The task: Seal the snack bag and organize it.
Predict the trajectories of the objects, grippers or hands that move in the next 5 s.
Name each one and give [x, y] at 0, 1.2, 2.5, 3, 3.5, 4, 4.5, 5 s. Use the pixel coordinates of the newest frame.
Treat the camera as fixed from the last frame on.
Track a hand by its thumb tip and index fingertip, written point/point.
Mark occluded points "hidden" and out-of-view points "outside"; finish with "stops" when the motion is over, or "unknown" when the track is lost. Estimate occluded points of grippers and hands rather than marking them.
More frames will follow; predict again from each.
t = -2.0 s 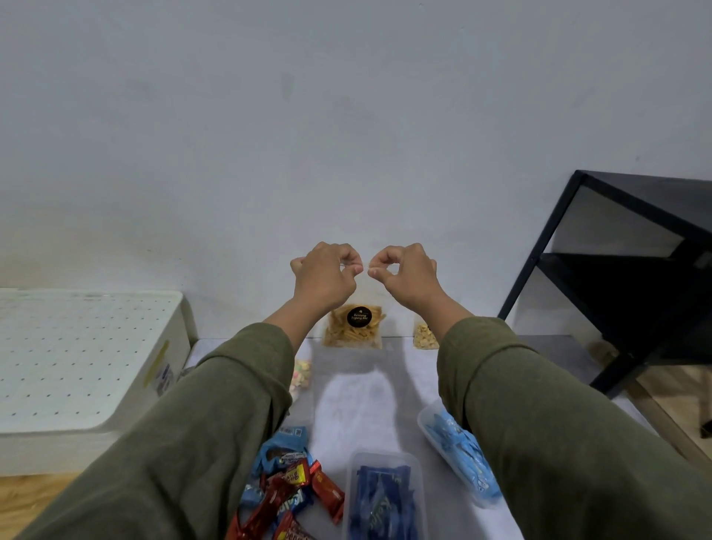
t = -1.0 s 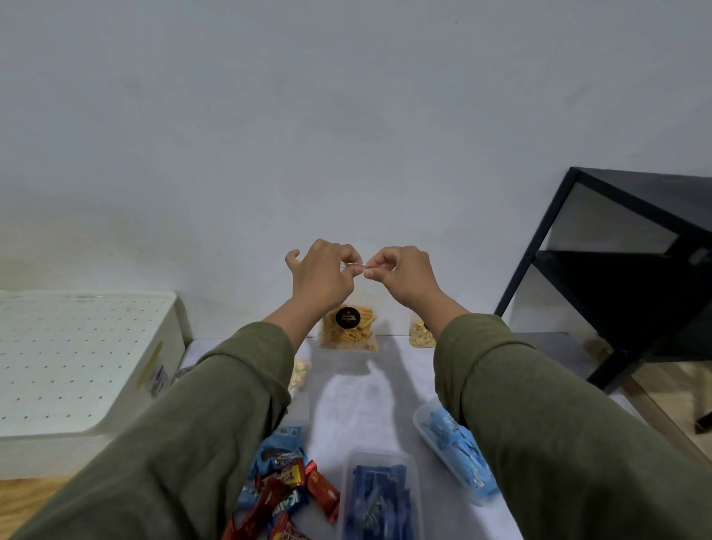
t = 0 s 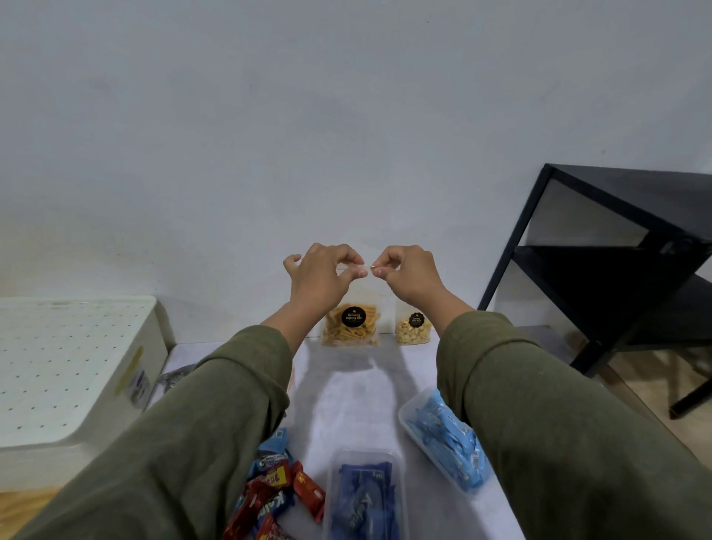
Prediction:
clear zip bag of orange snack sticks: [352, 310] [352, 303] [365, 334] [362, 323] [362, 313] [350, 324] stops
left hand: [364, 261]/[362, 263] [348, 260]/[341, 254] [348, 293]/[348, 297] [340, 301]/[348, 306] [340, 286]/[336, 291] [306, 298]/[298, 302] [251, 380]/[240, 384] [260, 428]/[252, 410]
right hand: [378, 268]/[374, 271] [362, 274]/[369, 275] [384, 290]/[383, 293] [381, 298]/[375, 298] [384, 286]/[383, 285] [351, 297]/[355, 292] [274, 375]/[281, 359] [276, 429]/[278, 407]

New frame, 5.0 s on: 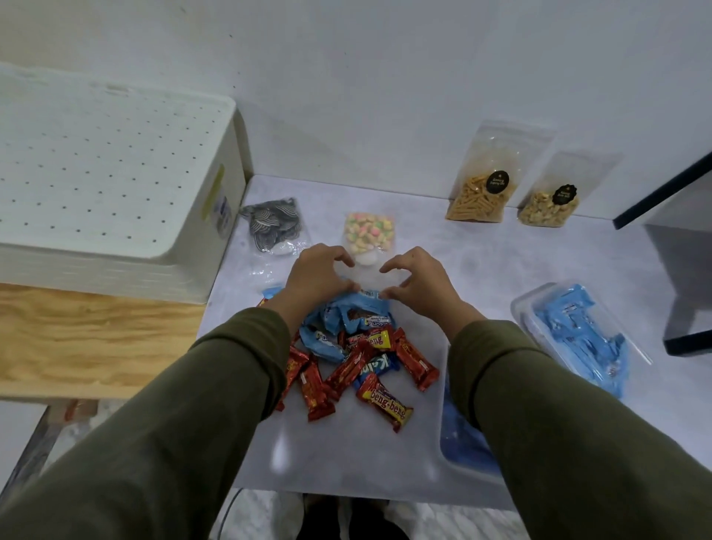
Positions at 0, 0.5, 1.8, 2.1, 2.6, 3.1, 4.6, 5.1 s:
clear zip bag of pastel marshmallows: [368, 245] [375, 235] [443, 143] [449, 153] [456, 147] [459, 137] [455, 152] [478, 149]
left hand: [361, 287]/[352, 266] [370, 238]/[363, 224] [447, 54]/[463, 58] [457, 51]/[472, 57] [465, 59]/[470, 62] [469, 46]/[472, 53] [492, 46]/[480, 47] [503, 59]/[486, 73]
right hand: [379, 292]/[381, 269] [397, 247]/[395, 231] [481, 52]/[477, 63] [492, 54]/[482, 68] [495, 58]/[488, 68] [496, 50]/[491, 56] [526, 65]/[514, 82] [542, 83]/[536, 99]

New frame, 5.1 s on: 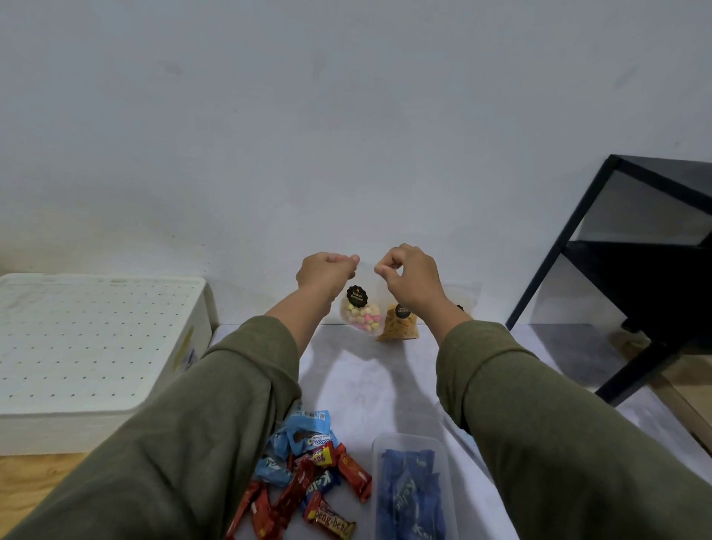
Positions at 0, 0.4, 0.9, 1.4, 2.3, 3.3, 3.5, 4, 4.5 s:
clear zip bag of pastel marshmallows: [360, 301] [359, 290] [354, 293] [377, 306] [463, 328] [451, 312] stops
left hand: [357, 256]/[350, 263] [363, 259]/[357, 254] [359, 258]/[354, 249] [369, 271]/[361, 256] [446, 307]/[446, 314] [419, 293]/[414, 293] [378, 291]/[374, 290] [256, 368]/[251, 365] [230, 403]/[226, 399]
right hand: [379, 267]/[379, 275] [368, 274]/[375, 269] [372, 259]/[365, 274] [393, 281]/[390, 280] [479, 305]/[479, 306] [461, 288]/[465, 277] [422, 289]/[427, 276] [283, 373]/[290, 352] [270, 417]/[268, 397]

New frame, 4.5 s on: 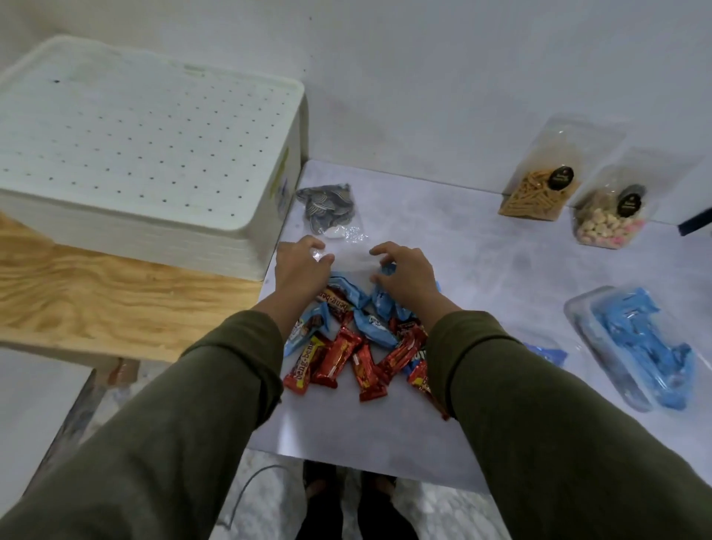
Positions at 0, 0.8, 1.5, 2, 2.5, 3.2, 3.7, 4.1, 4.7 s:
clear zip bag of dark cookies: [330, 220] [405, 202] [520, 170] [531, 132] [531, 139] [520, 143] [517, 153] [530, 145] [551, 146]
left hand: [329, 251]/[323, 246] [424, 114]/[434, 110] [579, 42]/[601, 44] [585, 34]/[600, 37] [585, 44]/[595, 38] [560, 39]/[571, 39] [570, 34]/[582, 39] [588, 41]/[594, 51] [625, 36]/[627, 53]
right hand: [372, 276]/[370, 254] [470, 128]/[472, 122] [610, 39]/[605, 50] [606, 42]/[601, 50] [603, 45]/[590, 57] [599, 50]/[595, 56] [613, 56]/[608, 58] [613, 64]/[618, 60] [659, 70]/[658, 71]

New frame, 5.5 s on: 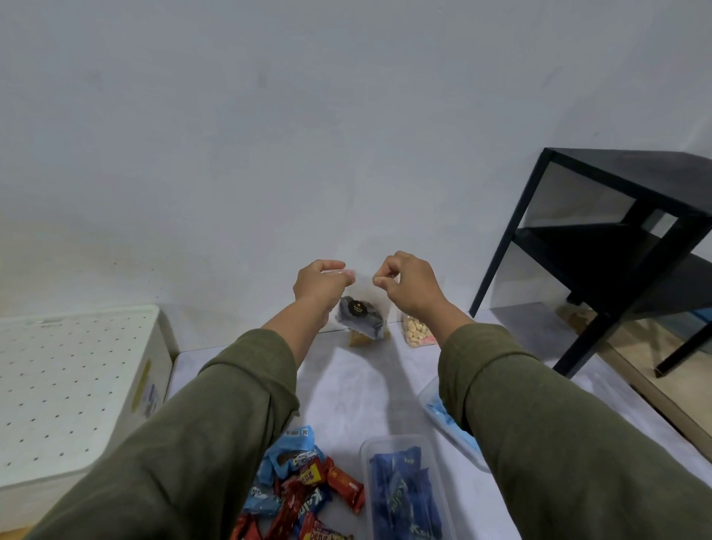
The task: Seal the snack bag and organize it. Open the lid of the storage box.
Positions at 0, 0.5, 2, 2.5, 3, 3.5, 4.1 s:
clear zip bag of dark cookies: [360, 308] [351, 318] [375, 328] stops
left hand: [353, 273]/[346, 266] [360, 274]/[353, 260] [355, 300]/[360, 302] [354, 290]/[344, 288] [304, 281]/[286, 271] [52, 347]/[34, 332] outside
right hand: [379, 279]/[378, 283] [378, 275]/[376, 285] [390, 297]/[393, 296] [393, 284]/[394, 272] [351, 274]/[359, 259] [153, 340]/[192, 308] outside/[61, 394]

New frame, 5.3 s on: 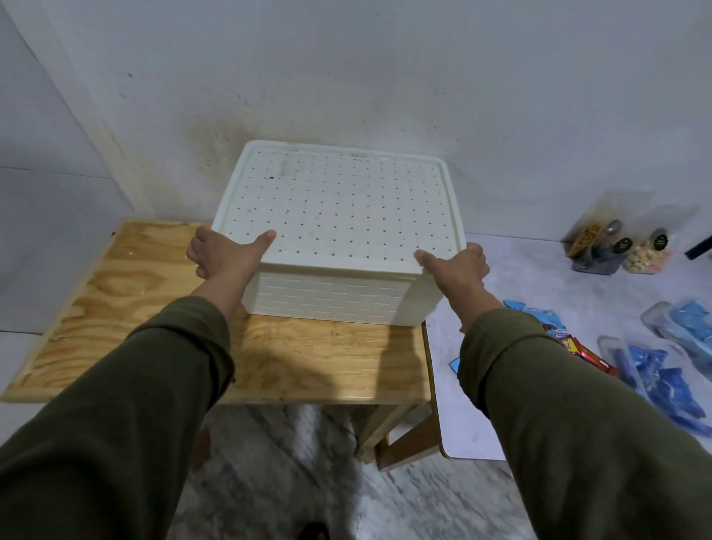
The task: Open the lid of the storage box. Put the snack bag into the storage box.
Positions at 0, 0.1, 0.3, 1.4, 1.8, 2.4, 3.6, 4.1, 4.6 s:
white perforated storage box lid: [342, 205] [337, 198] [314, 186] [32, 301] [89, 339] [109, 332] [20, 363] [20, 363] hidden
left hand: [271, 230]/[205, 230] [264, 225]/[198, 226] [230, 220]/[159, 222] outside outside [38, 386]/outside [384, 214]/[362, 180] [648, 236]/[612, 205] [704, 192]/[677, 171]
right hand: [418, 250]/[464, 247] [417, 244]/[466, 241] [402, 237]/[456, 230] [121, 342]/[204, 311] [165, 369]/[229, 346] [181, 370]/[236, 348] [474, 254]/[512, 222] outside outside

